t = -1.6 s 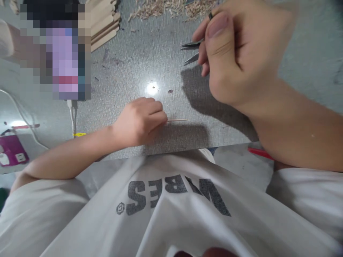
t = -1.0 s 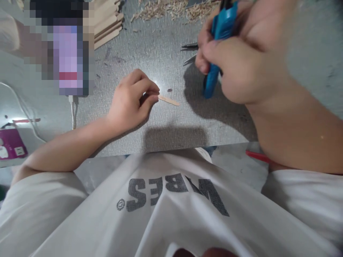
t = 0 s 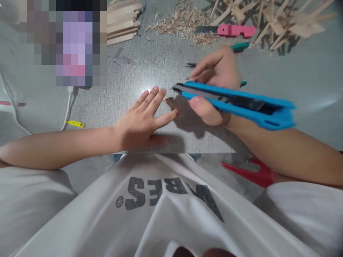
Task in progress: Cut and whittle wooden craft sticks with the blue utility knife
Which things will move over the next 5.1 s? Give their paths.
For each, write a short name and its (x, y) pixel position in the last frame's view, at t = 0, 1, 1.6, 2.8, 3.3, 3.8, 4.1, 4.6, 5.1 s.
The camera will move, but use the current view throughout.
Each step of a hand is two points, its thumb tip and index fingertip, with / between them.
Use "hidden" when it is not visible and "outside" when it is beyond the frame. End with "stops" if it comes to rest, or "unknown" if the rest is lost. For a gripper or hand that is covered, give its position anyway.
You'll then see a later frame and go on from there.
blue utility knife: (236, 104) (227, 116) (225, 122) (234, 109) (236, 102) (237, 111) (233, 118) (229, 117) (230, 116)
small wooden craft stick: (169, 104) (174, 110) (174, 111) stops
left hand: (191, 138)/(207, 112) (194, 143)/(210, 114) (196, 143)/(209, 115) (196, 143)/(212, 110) (197, 142)/(212, 109) (196, 144)/(211, 112) (196, 143)/(212, 112) stops
right hand: (217, 103)/(217, 83) (215, 112)/(210, 108) (214, 115)/(210, 112) (209, 107)/(213, 103) (210, 100)/(217, 99) (213, 105)/(215, 103) (213, 108)/(214, 105) (212, 110)/(213, 104) (209, 109)/(211, 108)

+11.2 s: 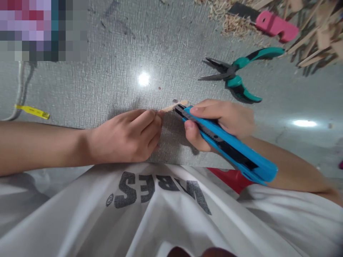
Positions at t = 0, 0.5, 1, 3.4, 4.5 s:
blue utility knife: (226, 143) (226, 143) (229, 143) (206, 122) (208, 136)
small wooden craft stick: (171, 108) (171, 108) (171, 108) (151, 98) (152, 107)
left hand: (189, 137)/(186, 127) (187, 137)/(187, 128) (187, 137)/(185, 129) (187, 124)/(175, 118) (176, 125)/(204, 98)
right hand: (210, 125)/(232, 130) (212, 123)/(229, 131) (212, 123)/(214, 124) (210, 115)/(217, 118) (200, 125)/(203, 120)

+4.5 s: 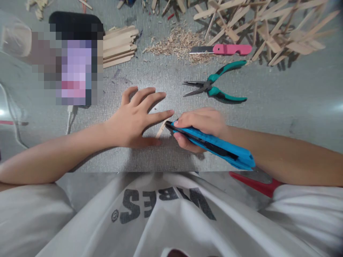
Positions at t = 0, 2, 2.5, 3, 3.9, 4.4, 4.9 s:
blue utility knife: (211, 144) (220, 133) (230, 123) (230, 133) (227, 145) (217, 158) (229, 147)
small wooden craft stick: (162, 128) (167, 123) (167, 121) (169, 120) (170, 120) stops
left hand: (184, 140)/(201, 114) (192, 137)/(198, 109) (191, 137)/(197, 108) (193, 137)/(197, 107) (198, 137)/(198, 108) (203, 134)/(196, 107) (204, 132)/(199, 108)
right hand: (201, 136)/(204, 131) (204, 127)/(213, 126) (206, 121)/(213, 124) (205, 126)/(212, 128) (206, 130)/(207, 130) (205, 137)/(209, 138) (204, 131)/(209, 134)

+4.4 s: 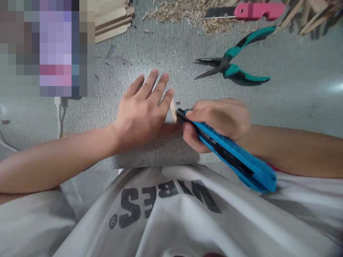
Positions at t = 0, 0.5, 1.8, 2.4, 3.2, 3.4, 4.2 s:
blue utility knife: (228, 151) (245, 139) (255, 114) (241, 132) (258, 96) (259, 89) (259, 119)
right hand: (213, 128)/(218, 129) (213, 122)/(220, 125) (218, 109)/(228, 113) (214, 118)/(218, 119) (214, 106)/(221, 108) (212, 103)/(222, 103) (210, 123)/(221, 123)

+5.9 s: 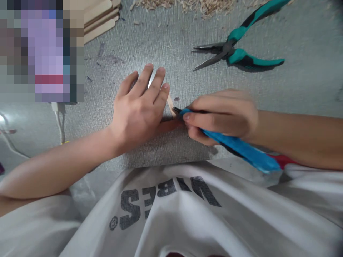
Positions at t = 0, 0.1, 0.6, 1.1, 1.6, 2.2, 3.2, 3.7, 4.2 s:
blue utility knife: hidden (219, 146) (223, 144) (220, 148) (216, 149) (216, 154) (215, 150) (212, 146) hidden
left hand: (206, 118)/(200, 90) (208, 117)/(198, 89) (206, 118)/(196, 87) (206, 120)/(197, 87) (204, 118)/(197, 88) (197, 110)/(197, 87) (205, 117)/(197, 87) (206, 116)/(197, 87) (196, 122)/(210, 84)

